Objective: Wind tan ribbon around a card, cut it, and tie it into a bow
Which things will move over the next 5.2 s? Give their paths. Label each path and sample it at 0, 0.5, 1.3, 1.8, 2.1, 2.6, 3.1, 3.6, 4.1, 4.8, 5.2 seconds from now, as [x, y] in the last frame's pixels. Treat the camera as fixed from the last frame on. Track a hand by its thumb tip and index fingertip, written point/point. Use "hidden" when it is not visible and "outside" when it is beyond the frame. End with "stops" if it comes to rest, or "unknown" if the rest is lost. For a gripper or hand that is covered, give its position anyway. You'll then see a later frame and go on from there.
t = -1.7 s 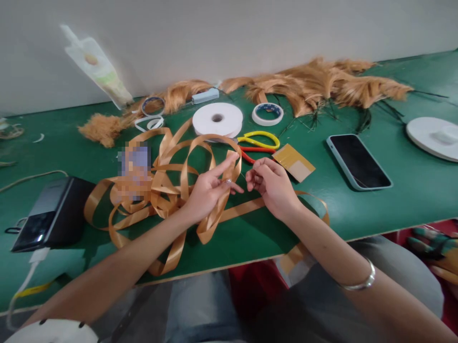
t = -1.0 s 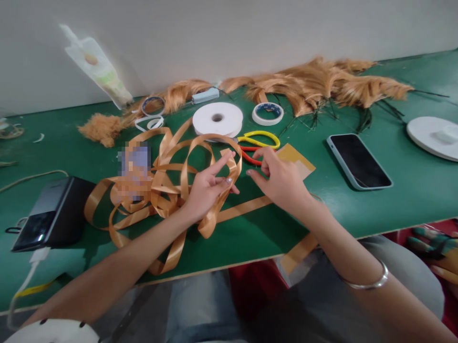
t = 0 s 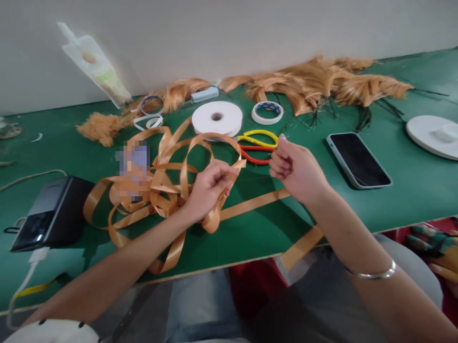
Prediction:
left hand: [233, 178]/[237, 178] [234, 184]/[240, 182] [240, 180]/[234, 188] [240, 178]/[234, 180] [237, 177]/[229, 173] [240, 179]/[217, 145] [237, 183]/[242, 183] [238, 183]/[238, 174] [240, 185]/[243, 181] [235, 182]/[237, 180] [230, 174]/[233, 169]
right hand: [276, 134]/[287, 158] [249, 166]/[265, 179] [239, 171]/[248, 188] [273, 136]/[274, 166] [268, 141]/[276, 160] [259, 154]/[261, 168] [283, 135]/[285, 153] [255, 173]/[256, 168] [274, 136]/[274, 160] [276, 135]/[279, 156] [253, 169]/[263, 168]

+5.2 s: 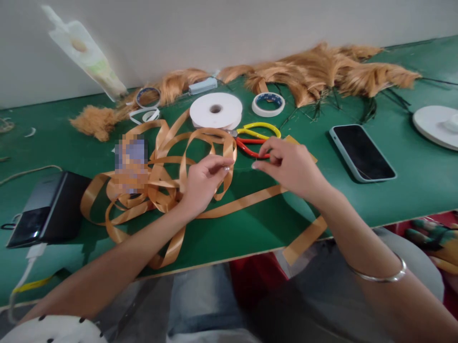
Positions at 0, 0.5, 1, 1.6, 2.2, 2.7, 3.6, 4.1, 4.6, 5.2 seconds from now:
left hand: [230, 168]/[234, 162] [232, 171]/[236, 159] [215, 158]/[214, 146] [240, 179]/[230, 168] [240, 175]/[247, 177] [221, 172]/[229, 174] [246, 185]/[235, 171] [249, 183]/[252, 181] [241, 179]/[241, 159] [240, 183]/[242, 153]
right hand: [255, 162]/[264, 161] [284, 119]/[275, 143] [259, 165]/[261, 165] [260, 138]/[251, 160] [286, 125]/[280, 140] [312, 116]/[311, 127] [258, 143]/[248, 159] [261, 142]/[249, 157] [280, 134]/[279, 144] [252, 169]/[253, 164]

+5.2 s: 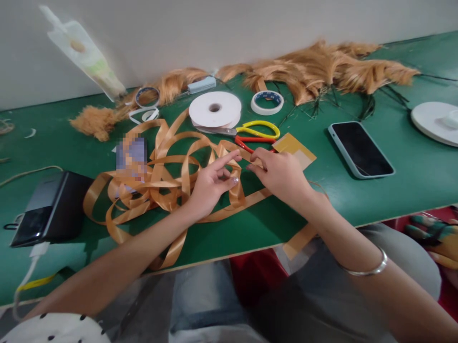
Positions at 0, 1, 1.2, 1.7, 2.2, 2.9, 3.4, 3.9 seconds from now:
left hand: [239, 180]/[241, 151] [234, 175]/[235, 152] [235, 174]/[236, 153] [232, 160]/[217, 167] [235, 163]/[229, 187] [220, 155]/[210, 178] [221, 157]/[208, 181] [208, 150]/[200, 176]
right hand: [251, 166]/[252, 162] [245, 175]/[254, 186] [245, 175]/[252, 186] [239, 175]/[245, 185] [240, 168]/[249, 183] [243, 174]/[252, 188] [252, 164]/[256, 178] [261, 155]/[270, 173]

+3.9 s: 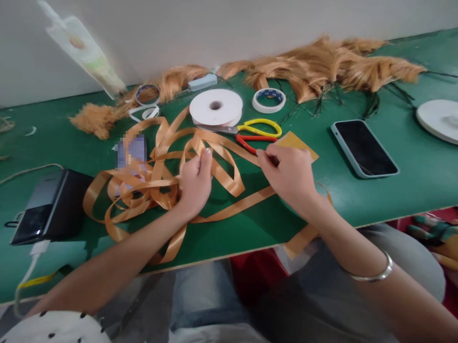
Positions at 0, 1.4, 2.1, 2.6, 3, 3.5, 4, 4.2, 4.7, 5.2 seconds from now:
left hand: [208, 149]/[200, 175] [239, 172]/[226, 190] [219, 154]/[208, 181] [216, 152]/[208, 180] [210, 151]/[207, 178] [204, 146]/[203, 172] [227, 167]/[218, 181] [239, 169]/[226, 185] [215, 152]/[214, 175] [226, 163]/[218, 188]
right hand: [262, 153]/[272, 172] [245, 164]/[248, 176] [251, 160]/[249, 168] [272, 129]/[263, 146] [257, 164]/[253, 160] [261, 140]/[244, 154] [233, 181]/[235, 190] [235, 174]/[236, 183] [243, 168]/[238, 155] [261, 141]/[247, 144]

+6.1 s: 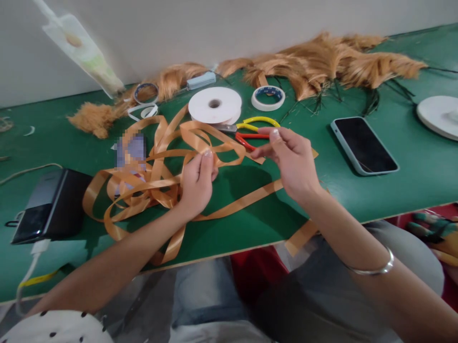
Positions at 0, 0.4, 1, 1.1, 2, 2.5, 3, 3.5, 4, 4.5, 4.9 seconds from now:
left hand: [210, 150]/[207, 172] [202, 143]/[199, 167] [211, 153]/[215, 175] [222, 161]/[220, 179] [226, 159]/[214, 180] [219, 155]/[209, 179] [215, 151]/[209, 176] [214, 149]/[208, 175] [205, 148]/[199, 175] [222, 154]/[223, 159] [238, 164]/[226, 181]
right hand: [272, 130]/[256, 133] [256, 143]/[247, 144] [232, 178]/[233, 186] [232, 177]/[234, 185] [273, 124]/[260, 139] [254, 159]/[250, 156] [244, 160]/[237, 161] [272, 129]/[250, 130] [248, 171]/[239, 157] [239, 168]/[236, 177] [243, 169]/[241, 174]

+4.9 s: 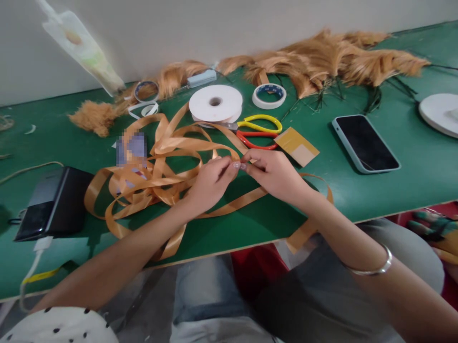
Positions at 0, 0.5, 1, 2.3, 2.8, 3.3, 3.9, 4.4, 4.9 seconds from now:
long tan satin ribbon: [179, 178] [179, 178] [180, 176] [181, 183] [178, 182] [180, 202] [179, 187] stops
left hand: [239, 162]/[228, 179] [234, 159]/[224, 175] [231, 164]/[233, 171] [257, 174]/[257, 153] [248, 174]/[246, 154] [212, 144]/[210, 136] [249, 167]/[246, 169] [244, 157]/[239, 176] [232, 153]/[226, 170]
right hand: [244, 167]/[242, 172] [265, 137]/[255, 141] [238, 169]/[236, 165] [269, 149]/[270, 152] [256, 162]/[259, 167] [247, 166]/[261, 174] [249, 148]/[259, 161] [240, 159]/[248, 166] [248, 149]/[252, 141]

